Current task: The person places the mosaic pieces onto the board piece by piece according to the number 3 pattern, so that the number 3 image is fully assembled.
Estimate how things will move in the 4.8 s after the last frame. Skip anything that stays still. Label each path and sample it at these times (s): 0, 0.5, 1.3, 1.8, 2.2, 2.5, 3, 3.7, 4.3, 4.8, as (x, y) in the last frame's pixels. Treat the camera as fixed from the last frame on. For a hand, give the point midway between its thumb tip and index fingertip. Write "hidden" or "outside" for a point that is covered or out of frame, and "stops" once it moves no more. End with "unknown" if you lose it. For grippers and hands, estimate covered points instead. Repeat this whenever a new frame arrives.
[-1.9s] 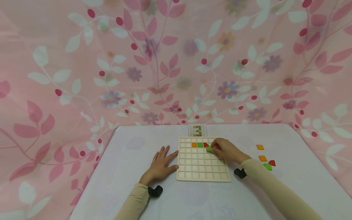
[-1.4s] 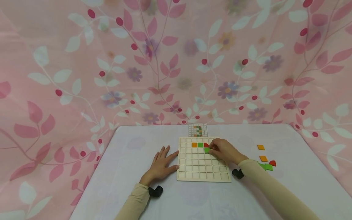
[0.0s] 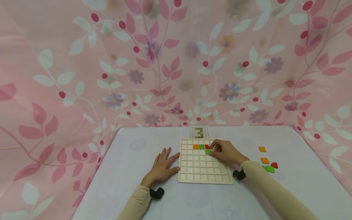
orange square tile: (262, 149) (262, 149) (262, 150) (261, 151) (261, 153) (260, 153) (255, 151) (228, 153) (210, 157) (209, 157)
right hand: (210, 152) (229, 149) (261, 151) (262, 153) (262, 155) (263, 156) (258, 154) (228, 155) (211, 158) (210, 160)

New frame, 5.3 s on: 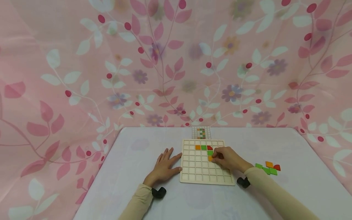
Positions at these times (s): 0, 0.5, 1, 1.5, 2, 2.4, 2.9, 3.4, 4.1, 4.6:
orange square tile: (269, 164) (269, 164) (269, 164) (269, 164) (269, 164) (269, 164) (269, 164) (261, 162) (257, 160) (255, 159)
right hand: (212, 161) (211, 157) (211, 158) (211, 156) (220, 157) (247, 159) (269, 165) (261, 163) (257, 162) (256, 161)

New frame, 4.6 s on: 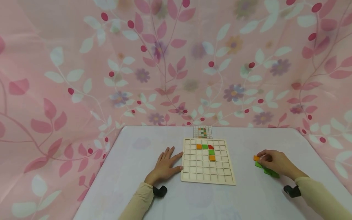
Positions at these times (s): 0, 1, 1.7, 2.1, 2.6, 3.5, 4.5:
green square tile: (259, 165) (259, 165) (259, 165) (259, 165) (259, 165) (252, 167) (244, 165)
right hand: (258, 161) (256, 160) (258, 160) (258, 162) (255, 165) (252, 171) (247, 168)

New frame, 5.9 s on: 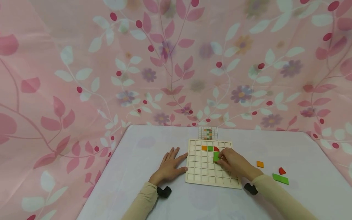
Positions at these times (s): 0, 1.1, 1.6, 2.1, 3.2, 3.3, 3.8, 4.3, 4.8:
right hand: (218, 161) (212, 161) (212, 162) (212, 162) (215, 161) (219, 161) (247, 162) (276, 168) (279, 172)

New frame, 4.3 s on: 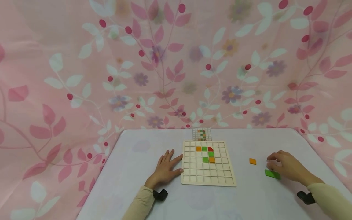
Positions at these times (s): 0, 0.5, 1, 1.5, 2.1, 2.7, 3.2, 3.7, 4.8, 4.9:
green square tile: (269, 174) (269, 174) (269, 174) (269, 174) (269, 174) (271, 177) (265, 178) (262, 177) (254, 170) (250, 169)
red quarter-circle tile: (273, 166) (273, 166) hidden hidden (267, 170) stops
right hand: (267, 164) (271, 168) (254, 165) (251, 164) (258, 173) (271, 180) (264, 181) (264, 180) (256, 173) (253, 172)

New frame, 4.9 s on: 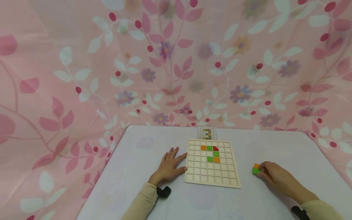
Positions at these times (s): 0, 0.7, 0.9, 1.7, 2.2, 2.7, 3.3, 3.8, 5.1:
green square tile: (256, 171) (235, 163) (228, 163) (218, 165) stops
right hand: (259, 175) (236, 166) (229, 165) (219, 167) (218, 168) (219, 168) (219, 168) (230, 162) (270, 175)

